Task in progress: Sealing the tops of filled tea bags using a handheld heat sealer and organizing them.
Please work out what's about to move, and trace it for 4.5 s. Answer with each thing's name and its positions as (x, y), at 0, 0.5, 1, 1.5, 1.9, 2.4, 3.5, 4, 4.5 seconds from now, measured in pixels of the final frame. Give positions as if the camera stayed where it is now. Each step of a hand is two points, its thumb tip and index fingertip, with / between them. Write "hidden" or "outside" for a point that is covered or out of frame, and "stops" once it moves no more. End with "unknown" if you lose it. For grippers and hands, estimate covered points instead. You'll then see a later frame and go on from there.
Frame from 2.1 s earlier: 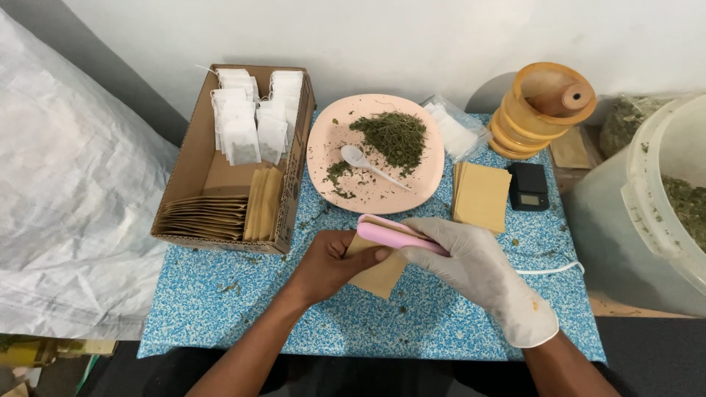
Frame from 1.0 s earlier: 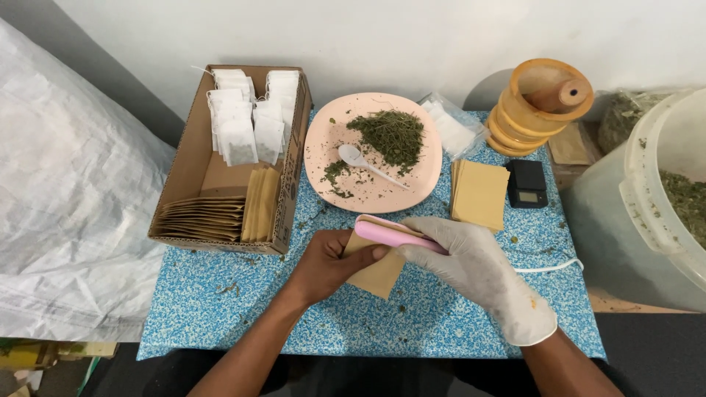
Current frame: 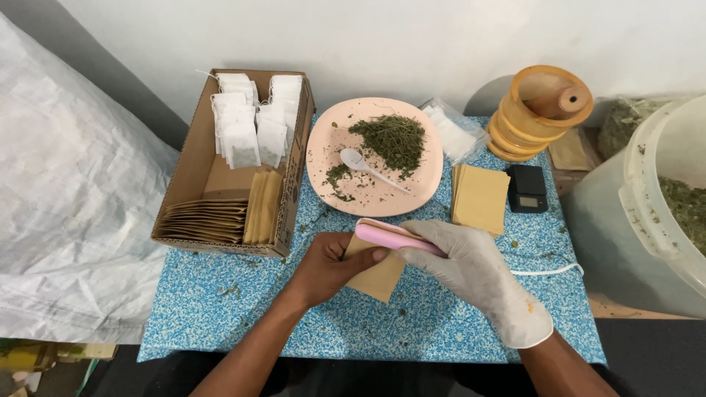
left hand: (381, 256)/(384, 258) (382, 254)/(386, 258) (383, 253)/(387, 257) (381, 255)/(385, 259) (376, 252)/(381, 260) (375, 246)/(381, 257) (369, 249)/(352, 271) (373, 245)/(372, 263) (370, 242)/(363, 269)
right hand: (397, 257)/(399, 226) (399, 256)/(401, 226) (399, 255)/(401, 226) (395, 255)/(399, 226) (399, 254)/(401, 226) (393, 256)/(397, 225) (395, 254)/(390, 239) (393, 258)/(395, 227) (390, 257)/(391, 226)

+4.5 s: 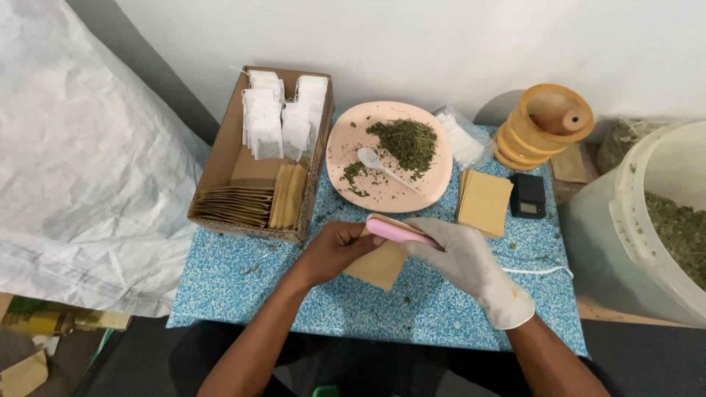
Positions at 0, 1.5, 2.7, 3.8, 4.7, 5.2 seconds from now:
pink handheld heat sealer: (408, 236) (432, 235) (427, 246) stops
brown paper sachet: (378, 257) (287, 214) (293, 179) (303, 175) hidden hidden
left hand: (389, 234)/(381, 257) (286, 208)/(286, 222) (289, 173)/(289, 165) (306, 174)/(291, 161) (330, 189)/(304, 148) (312, 166)/(291, 132)
right hand: (405, 249)/(406, 221) (423, 253)/(427, 216) (416, 262)/(426, 227) stops

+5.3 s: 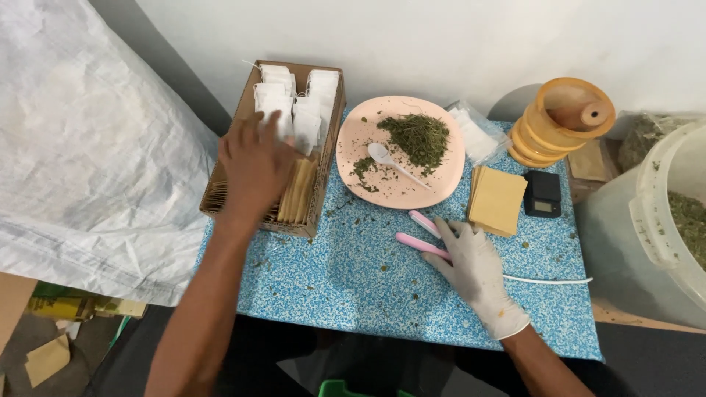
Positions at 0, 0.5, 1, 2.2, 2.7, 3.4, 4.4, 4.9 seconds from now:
white filled tea bag: (276, 128) (277, 126) (276, 118) (273, 108) (347, 158) (414, 230) (389, 232) (384, 236)
left hand: (290, 145)/(278, 113) (279, 128)/(263, 131) (280, 136)/(258, 121) (283, 120)/(250, 73) (356, 177)/(330, 113) (388, 228)/(376, 193) (392, 241)/(377, 184) (388, 244)/(375, 186)
right hand: (424, 253)/(437, 220) (421, 255)/(437, 218) (420, 254)/(436, 220) (424, 256)/(438, 221) (432, 239)/(446, 205) (409, 211)/(405, 205) (426, 235)/(436, 208) (428, 263)/(448, 222)

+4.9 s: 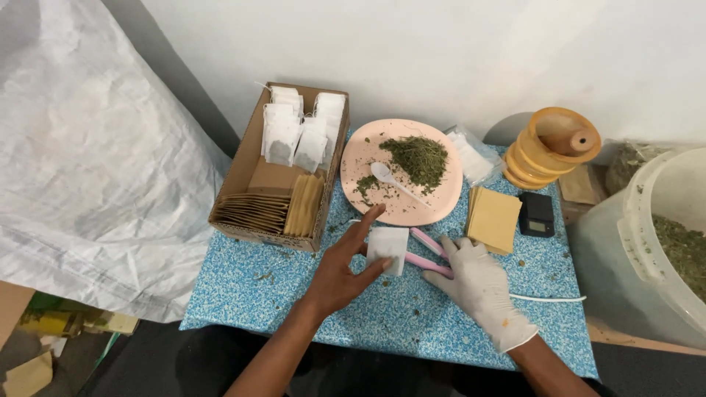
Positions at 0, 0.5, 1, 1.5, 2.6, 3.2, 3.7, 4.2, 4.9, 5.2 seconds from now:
pink handheld heat sealer: (435, 257) (436, 258) (466, 260) (449, 267) (437, 265) (427, 268) (428, 267) (423, 263) (424, 251) (423, 247)
white filled tea bag: (387, 250) (387, 251) (396, 255) (410, 269) (410, 274) (407, 269) (405, 267) (404, 262) (400, 259) (396, 247)
left hand: (389, 259)/(377, 203) (387, 261)/(376, 203) (396, 267)/(391, 208) (412, 283)/(412, 225) (413, 285)/(414, 228) (406, 275)/(398, 214) (406, 275)/(389, 211) (402, 267)/(374, 203) (399, 258)/(402, 256) (402, 242)/(406, 242)
right hand: (426, 280)/(444, 240) (427, 276)/(436, 245) (459, 274)/(449, 244) (441, 279)/(429, 257) (426, 275)/(414, 261) (422, 281)/(417, 255) (420, 281)/(413, 254) (418, 279)/(415, 257) (416, 263)/(412, 257) (415, 252)/(414, 259)

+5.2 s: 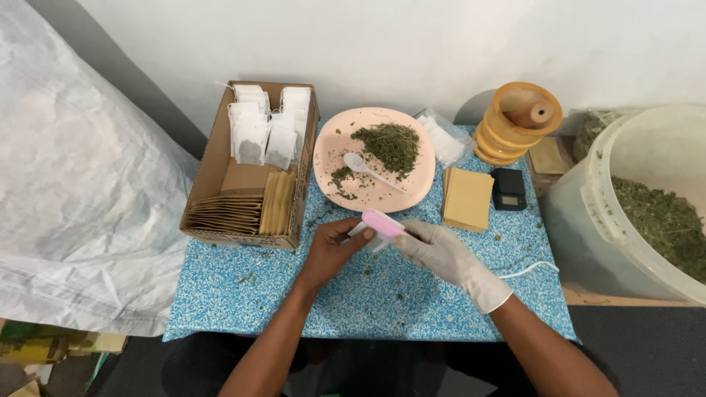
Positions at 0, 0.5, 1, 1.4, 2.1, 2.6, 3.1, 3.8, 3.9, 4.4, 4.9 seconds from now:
pink handheld heat sealer: (396, 232) (398, 220) (399, 220) (401, 222) (399, 221) (400, 221) (399, 220) (397, 220) (397, 220) (411, 221) (423, 235)
white filled tea bag: (372, 235) (372, 223) (375, 223) (376, 225) (374, 223) (374, 224) (376, 225) (377, 228) (377, 227) (373, 221) (363, 209)
left hand: (377, 229)/(381, 228) (380, 220)/(379, 225) (379, 223)/(378, 228) (379, 223)/(382, 225) (381, 224)/(384, 221) (381, 225)/(382, 225) (382, 226)/(382, 225) (380, 227)/(381, 227) (382, 228)/(382, 227) (376, 222)/(377, 224) (363, 211)/(366, 216)
right hand: (390, 238)/(390, 245) (386, 232)/(390, 213) (392, 234)/(400, 213) (391, 236)/(399, 216) (390, 234)/(398, 215) (390, 234)/(393, 218) (392, 229)/(389, 235) (391, 226)/(396, 246) (392, 226)/(395, 244) (401, 235)/(403, 225) (415, 255)/(417, 223)

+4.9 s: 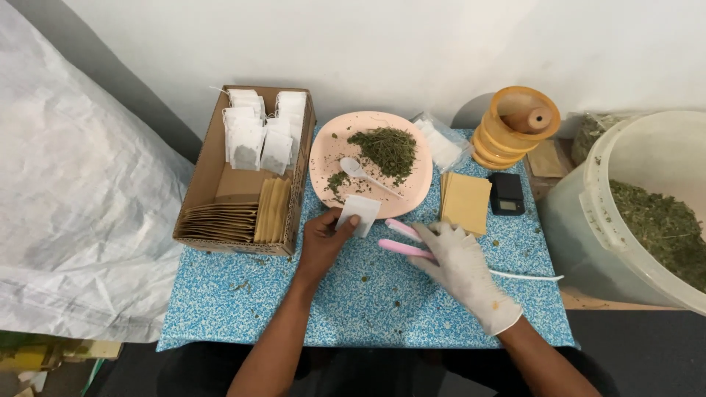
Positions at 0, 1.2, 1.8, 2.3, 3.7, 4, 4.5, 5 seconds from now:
pink handheld heat sealer: (419, 243) (423, 257) (423, 257) (423, 257) (423, 257) (423, 257) (423, 257) hidden
white filled tea bag: (359, 215) (361, 216) (360, 217) (361, 218) (375, 243) (379, 246) stops
brown paper sachet: (466, 202) (467, 201) (470, 205) (473, 205) (379, 253) (374, 258) stops
left hand: (358, 217)/(361, 222) (358, 218)/(360, 225) (359, 218)/(362, 225) (358, 219)/(361, 225) (371, 248)/(375, 239) (373, 251)/(378, 242) (376, 252)/(380, 246) (379, 249)/(383, 248)
right hand: (412, 260)/(413, 228) (456, 237)/(461, 213) (462, 228)/(469, 226) (485, 210)/(484, 214) (409, 234)/(396, 228) (398, 237)/(387, 232) (390, 231)/(365, 199) (374, 240)/(357, 216)

